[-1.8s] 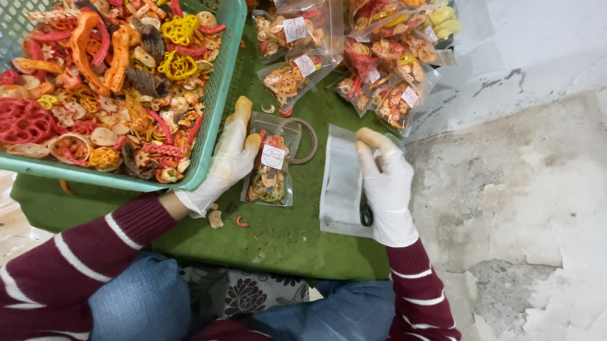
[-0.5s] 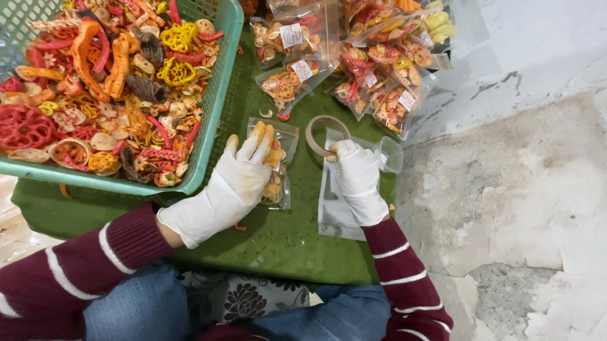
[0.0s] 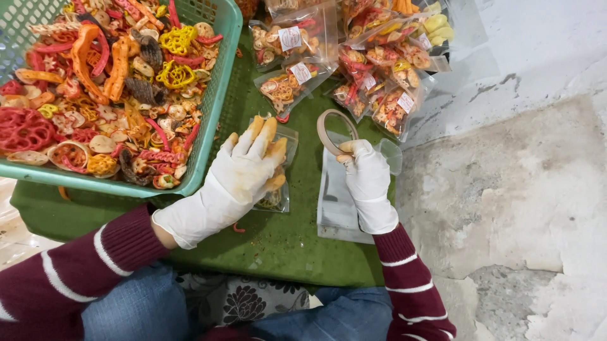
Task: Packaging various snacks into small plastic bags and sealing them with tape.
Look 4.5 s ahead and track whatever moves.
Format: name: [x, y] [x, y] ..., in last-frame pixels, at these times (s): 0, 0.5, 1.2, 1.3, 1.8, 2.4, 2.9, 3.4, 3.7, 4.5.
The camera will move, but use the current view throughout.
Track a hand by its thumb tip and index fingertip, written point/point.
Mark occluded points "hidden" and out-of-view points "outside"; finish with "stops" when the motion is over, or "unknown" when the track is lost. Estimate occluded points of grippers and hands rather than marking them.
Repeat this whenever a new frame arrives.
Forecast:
roll of clear tape: [338, 133] [323, 154] [315, 154] [313, 155] [304, 158] [305, 159] [309, 157] [311, 157] [312, 156] [306, 159]
left hand: [280, 171]/[281, 142] [287, 162]/[293, 125] [301, 176]/[300, 146] [298, 173]/[290, 138] [288, 157]/[280, 154] [278, 151]/[274, 160] [262, 141]/[276, 148] [271, 143]/[282, 151] [290, 161]/[285, 145] [285, 161]/[279, 154]
right hand: [335, 157]/[340, 153] [335, 180]/[337, 172] [321, 183]/[328, 174] [318, 185]/[326, 174] [305, 187]/[311, 178] [299, 189]/[304, 181] [305, 186]/[311, 179] [304, 187]/[310, 180] [305, 187]/[311, 181] [299, 190]/[306, 181]

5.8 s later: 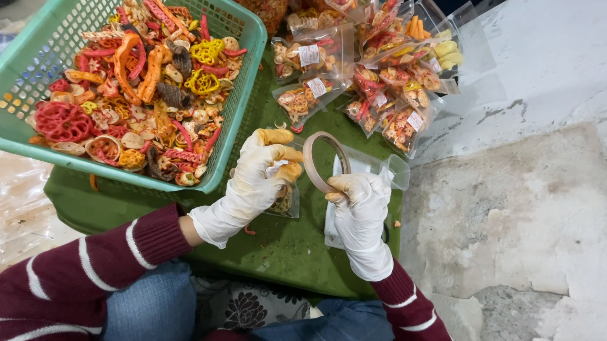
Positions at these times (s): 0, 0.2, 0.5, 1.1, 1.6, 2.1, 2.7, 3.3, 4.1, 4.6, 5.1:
roll of clear tape: [326, 163] [328, 163] [327, 163] [322, 165] [317, 168] [316, 169] [326, 162] [321, 165] [320, 167] [330, 157] [350, 159]
left hand: [301, 167]/[302, 155] [301, 166]/[302, 154] [302, 169]/[301, 160] [303, 166]/[299, 157] [297, 164]/[292, 165] [290, 160]/[288, 166] [297, 160]/[295, 157] [300, 166]/[295, 162] [292, 176]/[292, 161] [296, 175]/[292, 152] [294, 167]/[291, 159]
right hand: [323, 189]/[329, 184] [323, 189]/[329, 183] [323, 189]/[330, 185] [313, 194]/[320, 186] [307, 196]/[314, 193] [308, 193]/[313, 193] [320, 186]/[324, 185] [310, 195]/[317, 189] [315, 187]/[319, 190] [317, 179]/[326, 179] [334, 184]/[345, 177]

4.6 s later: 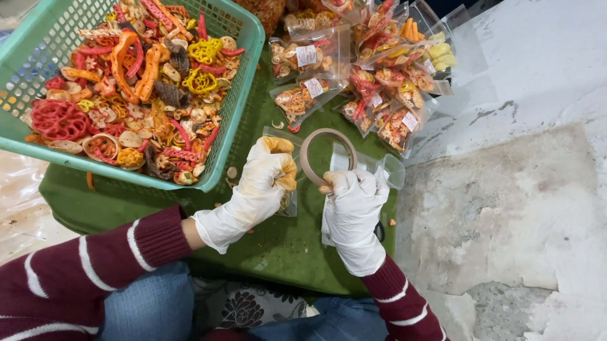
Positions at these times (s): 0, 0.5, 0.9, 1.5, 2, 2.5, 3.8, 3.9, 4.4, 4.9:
roll of clear tape: [328, 157] [347, 159] [336, 163] [340, 165] [320, 185] [318, 184] [318, 183] [314, 178] [346, 185] [376, 180]
left hand: [295, 175]/[290, 153] [292, 167]/[289, 160] [313, 183]/[300, 161] [298, 171]/[294, 175] [290, 160]/[286, 168] [287, 160]/[285, 166] [285, 156]/[281, 164] [280, 149]/[276, 157] [314, 165]/[309, 166] [355, 171]/[345, 170]
right hand: [315, 180]/[324, 180] [332, 185]/[343, 178] [311, 192]/[323, 183] [317, 188]/[329, 179] [321, 187]/[328, 172] [318, 188]/[322, 171] [317, 191]/[322, 170] [325, 192]/[328, 174] [353, 208]/[355, 192] [387, 195]/[375, 200]

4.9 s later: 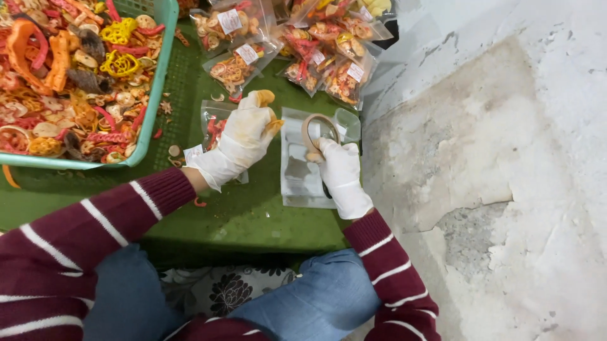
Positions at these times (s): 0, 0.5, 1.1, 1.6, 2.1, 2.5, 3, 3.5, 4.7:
roll of clear tape: [321, 135] [303, 142] stops
black-handled scissors: [326, 186] [326, 186] [344, 178] [281, 188] [284, 180] [285, 181] [344, 175] hidden [274, 201]
piece of clear tape: hidden hidden hidden hidden hidden [274, 140] [261, 105] [220, 126] [221, 142]
left hand: [281, 126]/[270, 127] [270, 140]/[261, 139] [271, 142]/[263, 140] [272, 139]/[263, 138] [270, 142]/[263, 140] [269, 142]/[262, 140] [249, 107]/[243, 101] [210, 129]/[202, 127] [171, 152]/[128, 80]
right hand: [322, 144]/[312, 152] [326, 173]/[364, 125] [347, 189]/[346, 175] [299, 189]/[272, 192] [295, 179]/[279, 180] [293, 179]/[281, 180] [339, 184]/[355, 178] [254, 177]/[282, 106] [235, 145]/[229, 144]

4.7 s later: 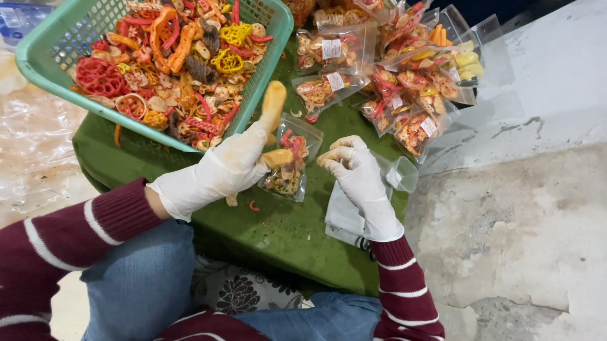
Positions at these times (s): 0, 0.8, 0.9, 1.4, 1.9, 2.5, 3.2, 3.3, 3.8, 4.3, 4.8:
small white printed label: hidden hidden hidden [318, 172] [317, 175] [315, 178] [308, 154] stops
piece of clear tape: [314, 160] [337, 160] [336, 163] [320, 173] [319, 173] [321, 165] [323, 155] [323, 156] [321, 154] [322, 158] [322, 160]
left hand: [282, 159]/[281, 94] [274, 161]/[286, 112] [287, 160]/[287, 110] [312, 170]/[316, 131] [315, 179]/[321, 135] [315, 177]/[313, 134] [297, 142]/[298, 112] [299, 146]/[300, 116] [297, 138]/[298, 117] [301, 141]/[301, 119] [299, 144]/[300, 120]
right hand: [325, 166]/[321, 164] [346, 163]/[344, 162] [347, 169]/[346, 167] [328, 181]/[327, 181] [325, 177]/[322, 180] [324, 177]/[321, 176] [334, 164]/[400, 121] [331, 162]/[392, 123] [345, 150]/[378, 125] [329, 166]/[329, 163] [328, 165]/[330, 161]

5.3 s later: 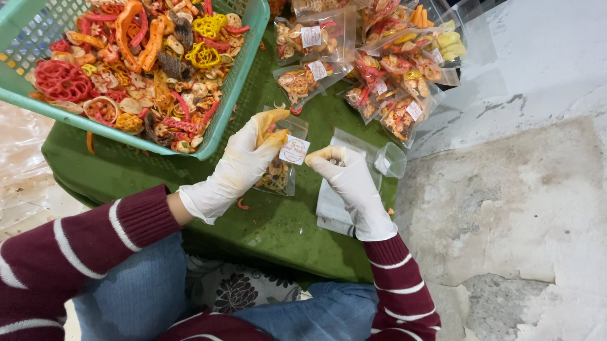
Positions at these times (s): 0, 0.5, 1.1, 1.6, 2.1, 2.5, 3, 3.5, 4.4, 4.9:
small white printed label: [294, 150] [295, 153] [293, 154] [290, 152] [288, 153] [288, 150] [285, 147] [284, 149] stops
left hand: [284, 137]/[283, 113] [286, 139]/[286, 115] [284, 136]/[284, 114] [292, 175]/[286, 134] [275, 189]/[281, 139] [275, 191]/[280, 136] [278, 188]/[273, 130] [271, 187]/[273, 132] [283, 171]/[275, 126] [273, 166]/[267, 128]
right hand: [310, 166]/[311, 163] [313, 161]/[314, 157] [301, 160]/[303, 158] [294, 153]/[295, 152] [287, 154]/[293, 154] [313, 135]/[329, 117] [283, 166]/[294, 135] [293, 163]/[309, 136] [300, 154]/[332, 142] [283, 152]/[326, 137]

